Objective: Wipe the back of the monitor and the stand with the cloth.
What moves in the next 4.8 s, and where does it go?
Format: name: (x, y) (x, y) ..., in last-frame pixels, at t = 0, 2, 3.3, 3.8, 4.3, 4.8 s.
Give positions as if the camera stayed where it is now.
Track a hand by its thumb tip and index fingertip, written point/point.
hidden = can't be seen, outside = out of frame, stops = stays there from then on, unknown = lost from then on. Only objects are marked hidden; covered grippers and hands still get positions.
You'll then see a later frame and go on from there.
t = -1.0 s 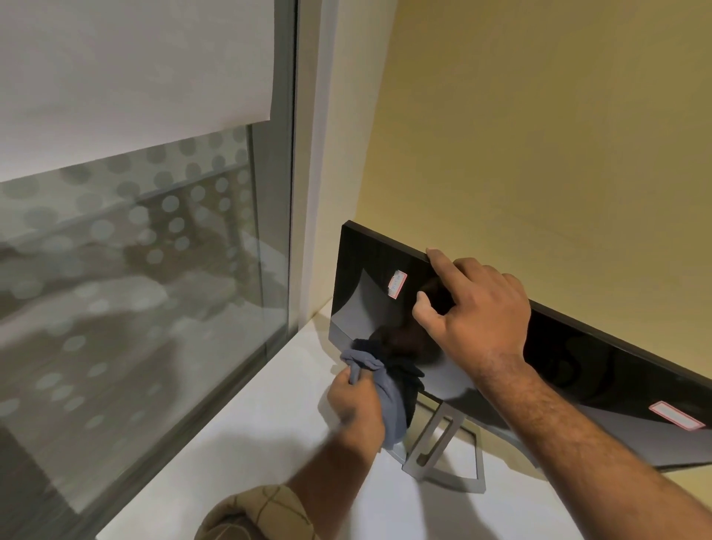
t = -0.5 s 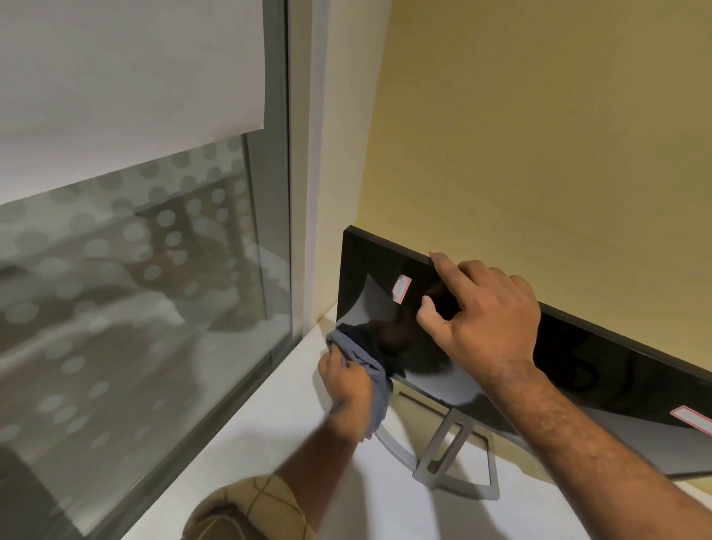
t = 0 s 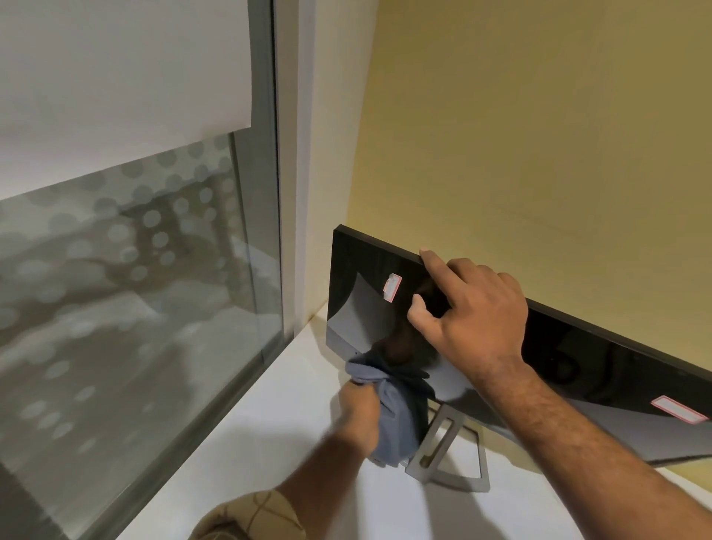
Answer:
blue-gray cleaning cloth: (395, 414) (457, 523) hidden hidden (582, 501) (602, 381)
left hand: (376, 384)/(380, 382) (471, 478)/(473, 472) (518, 327)/(523, 297) (513, 326)/(522, 296) (509, 323)/(523, 295) (504, 322)/(523, 296)
right hand: (420, 293)/(432, 255) (461, 493)/(459, 480) unknown

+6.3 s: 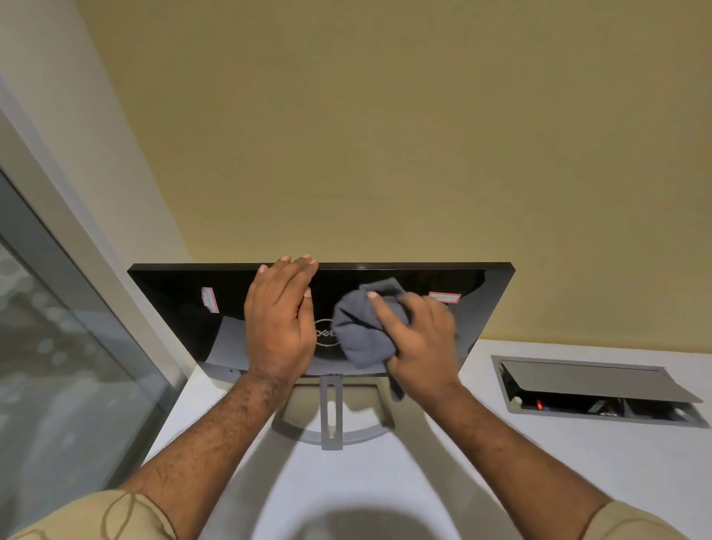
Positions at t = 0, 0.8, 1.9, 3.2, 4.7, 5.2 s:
blue-gray cleaning cloth: (367, 325) (477, 320) (301, 426) (288, 452) (390, 455) (381, 460)
left hand: (301, 290)/(310, 262) (303, 292)/(310, 260) (252, 484)/(237, 451) (251, 481)/(239, 450) (245, 484)/(236, 452) (246, 483)/(236, 451)
right hand: (391, 342)/(377, 293) (482, 339)/(503, 284) (312, 435)/(314, 409) (270, 465)/(295, 417) (384, 441)/(376, 418) (377, 423)/(370, 433)

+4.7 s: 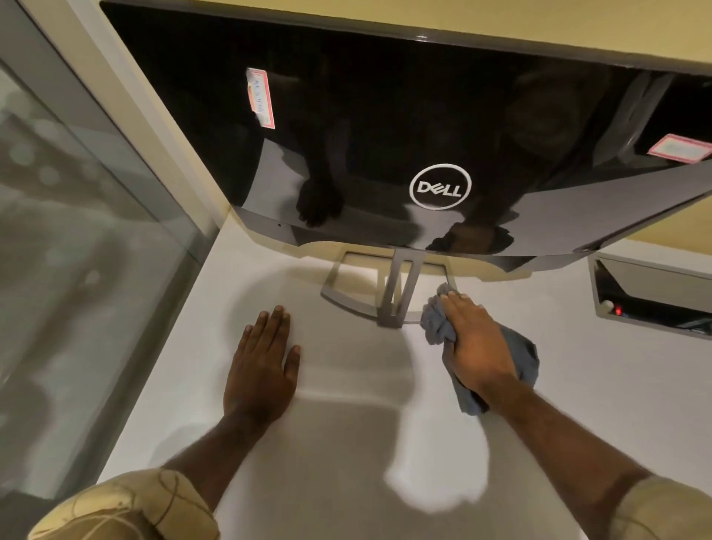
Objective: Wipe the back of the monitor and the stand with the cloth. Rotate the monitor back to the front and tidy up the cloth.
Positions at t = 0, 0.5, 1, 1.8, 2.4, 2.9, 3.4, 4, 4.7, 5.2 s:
blue-gray cleaning cloth: (478, 351) (477, 357) (468, 483) (521, 514) stops
black Dell monitor with silver stand: (439, 169) (439, 169) (439, 169) (439, 169) (443, 179) (439, 203) (423, 231) (417, 243) (427, 268) (449, 281)
left hand: (295, 347)/(282, 313) (296, 346)/(283, 313) (303, 354)/(289, 326) (370, 192)/(371, 128) (343, 27)/(334, 10) (371, 54)/(309, 108) (428, 110)/(376, 168) outside/(601, 1) (444, 14)/(571, 83) (456, 63)/(552, 97)
right hand: (451, 327)/(443, 302) (450, 309)/(440, 319) (456, 407)/(474, 397) (537, 219)/(572, 182) (526, 109)/(642, 54) (532, 52)/(623, 65) (511, 46)/(582, 35) (383, 113)/(509, 82) (449, 197)/(465, 246) (524, 235)/(505, 208)

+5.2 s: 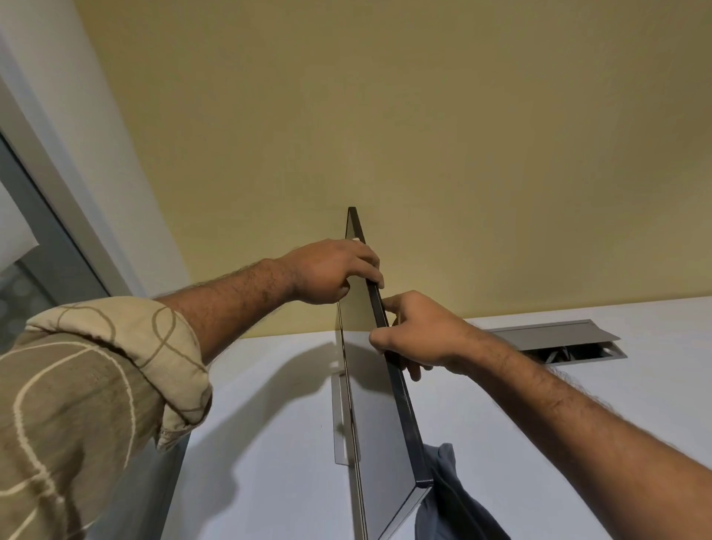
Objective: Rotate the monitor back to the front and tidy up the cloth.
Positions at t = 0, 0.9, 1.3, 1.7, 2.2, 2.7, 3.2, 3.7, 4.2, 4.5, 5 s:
blue-gray cleaning cloth: (456, 507) (456, 507) (456, 507) (456, 507) (456, 507) (456, 507) (456, 507) (469, 500) (483, 432) stops
black Dell monitor with silver stand: (373, 373) (375, 329) (362, 320) (354, 318) stops
left hand: (338, 278)/(380, 281) (338, 273)/(348, 267) (343, 260)/(350, 254) (336, 253)/(340, 246) (339, 255)/(343, 247) (334, 278)/(332, 263) (386, 436)/(378, 440) (409, 456)/(404, 464) (424, 427)/(436, 426) (378, 400)/(386, 400) (412, 437)/(430, 395)
right hand: (378, 339)/(373, 330) (427, 293)/(417, 281) (432, 268)/(422, 263) (420, 250)/(408, 243) (424, 254)/(409, 246) (436, 282)/(435, 250) (464, 428)/(462, 411) (474, 444)/(474, 427) (448, 444)/(427, 395) (462, 404)/(460, 402) (456, 389)/(459, 387)

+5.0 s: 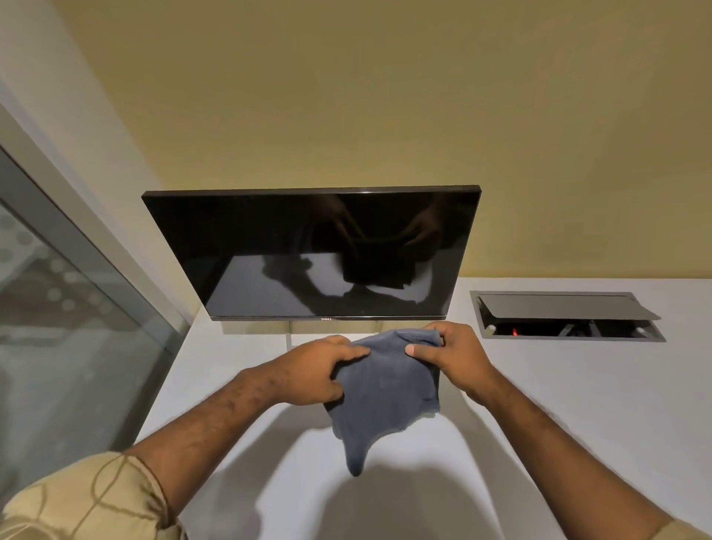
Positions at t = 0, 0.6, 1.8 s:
blue-gray cleaning cloth: (384, 390) (381, 363) (529, 420)
left hand: (343, 387)/(375, 349) (387, 349)/(383, 322) (515, 431)/(513, 415)
right hand: (407, 347)/(412, 345) (372, 405)/(362, 377) (512, 441)/(511, 403)

